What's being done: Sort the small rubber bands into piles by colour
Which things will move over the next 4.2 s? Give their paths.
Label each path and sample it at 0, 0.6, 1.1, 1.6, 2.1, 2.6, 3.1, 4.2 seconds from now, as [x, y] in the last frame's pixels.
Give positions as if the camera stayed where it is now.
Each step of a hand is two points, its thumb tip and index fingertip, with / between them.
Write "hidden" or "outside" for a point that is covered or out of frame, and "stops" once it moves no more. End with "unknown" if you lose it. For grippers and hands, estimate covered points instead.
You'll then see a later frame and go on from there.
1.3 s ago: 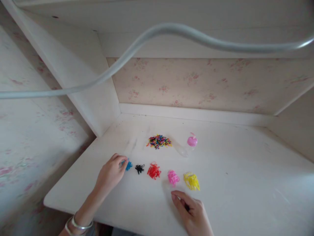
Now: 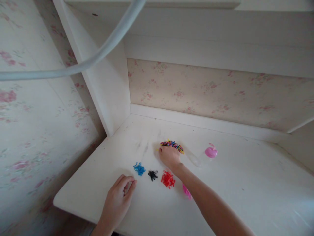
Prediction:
left hand: [135, 182]/[136, 183] [136, 183]/[136, 184] [138, 181]/[138, 182] [161, 158]/[161, 159] [163, 149]/[162, 151] [160, 147]/[158, 149] [183, 171]/[183, 174] [149, 185]/[148, 184]
right hand: [161, 149]/[163, 153] [172, 161]/[169, 163] [187, 188]/[182, 190] [205, 216]/[198, 213] [206, 214]/[198, 213] [206, 214]/[198, 213] [205, 213]/[197, 209] [179, 159]/[177, 160]

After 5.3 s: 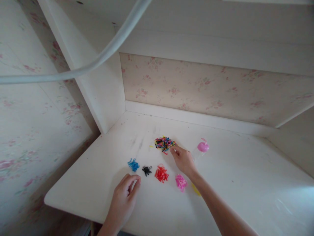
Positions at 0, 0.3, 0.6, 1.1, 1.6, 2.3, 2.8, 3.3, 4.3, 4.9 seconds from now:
red rubber band: [165, 153] [165, 153] [165, 153] [165, 153] [167, 154] [164, 164] [163, 169] hidden hidden hidden
pink rubber band: [171, 149] [180, 174] [182, 179] hidden hidden hidden hidden hidden hidden hidden
left hand: [140, 181]/[142, 180] [141, 181]/[142, 180] [143, 182]/[143, 180] [158, 169]/[158, 171] [170, 154]/[165, 153] [163, 162]/[163, 162] [162, 172]/[165, 174] [144, 181]/[144, 179] [144, 182]/[147, 182] [144, 182]/[147, 182]
right hand: [172, 149]/[169, 150] [184, 174]/[179, 178] [187, 180]/[183, 185] [199, 197]/[195, 198] [200, 201]/[194, 202] [200, 201]/[195, 202] [199, 201]/[194, 202] [182, 176]/[178, 179] [163, 144]/[163, 144] [163, 144]/[162, 144]

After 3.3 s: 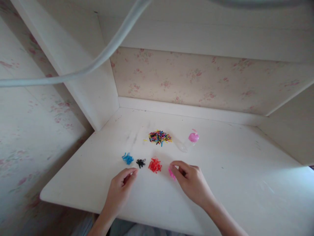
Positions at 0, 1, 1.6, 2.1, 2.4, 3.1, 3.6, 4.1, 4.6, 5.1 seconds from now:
black rubber band: hidden hidden hidden hidden hidden hidden [154, 134] [158, 150] [166, 153] [166, 153]
red rubber band: hidden hidden [155, 136] [153, 158] [155, 158] hidden hidden hidden hidden hidden
left hand: [136, 173]/[138, 171] [136, 173]/[139, 173] [136, 173]/[140, 173] [137, 174]/[140, 174] [137, 174]/[139, 173] [154, 134]/[154, 136] [155, 133]/[155, 135] [159, 146]/[160, 148] [156, 154]/[157, 158] [129, 167]/[130, 167]
right hand: [172, 166]/[169, 169] [156, 137]/[156, 137] [156, 137]/[156, 138] [159, 160]/[154, 162] [162, 161]/[157, 161] [183, 189]/[179, 187] [184, 188]/[178, 187] [184, 188]/[178, 187] [184, 188]/[179, 187] [171, 160]/[169, 160]

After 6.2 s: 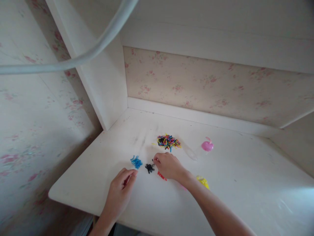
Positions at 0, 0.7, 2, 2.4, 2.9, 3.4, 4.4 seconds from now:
pink rubber band: hidden hidden [159, 135] [160, 135] [158, 136] [152, 162] hidden
left hand: [136, 174]/[139, 174] [139, 171]/[140, 174] [159, 137]/[158, 134] [159, 135]/[156, 134] [158, 137]/[155, 139] [152, 161]/[148, 164] [143, 166]/[141, 175]
right hand: [157, 160]/[156, 164] [167, 175]/[166, 187] [190, 204]/[185, 209] [190, 204]/[184, 209] [190, 204]/[184, 208] [188, 206]/[182, 208] [187, 191]/[183, 199]

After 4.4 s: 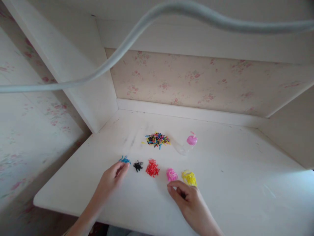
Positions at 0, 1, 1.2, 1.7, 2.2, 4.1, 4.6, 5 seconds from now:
left hand: [128, 165]/[126, 174] [112, 177]/[107, 191] [113, 177]/[109, 191] [112, 178]/[108, 192] [117, 171]/[112, 185] [163, 173]/[163, 182] [147, 191]/[149, 197] [144, 192]/[147, 197]
right hand: [169, 185]/[167, 193] [164, 145]/[166, 148] [150, 151]/[151, 154] [125, 161]/[127, 164] [156, 179]/[155, 186] [214, 204]/[208, 198] unknown

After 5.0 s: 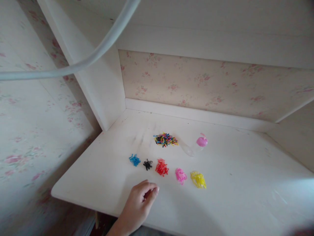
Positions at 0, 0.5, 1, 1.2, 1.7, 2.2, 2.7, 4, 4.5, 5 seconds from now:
left hand: [157, 188]/[160, 194] [155, 186]/[157, 194] [156, 187]/[158, 195] [156, 187]/[157, 195] [157, 187]/[158, 195] [157, 187]/[158, 194] [157, 186]/[158, 194] [165, 188]/[166, 194] [169, 185]/[170, 189] [170, 152]/[170, 152]

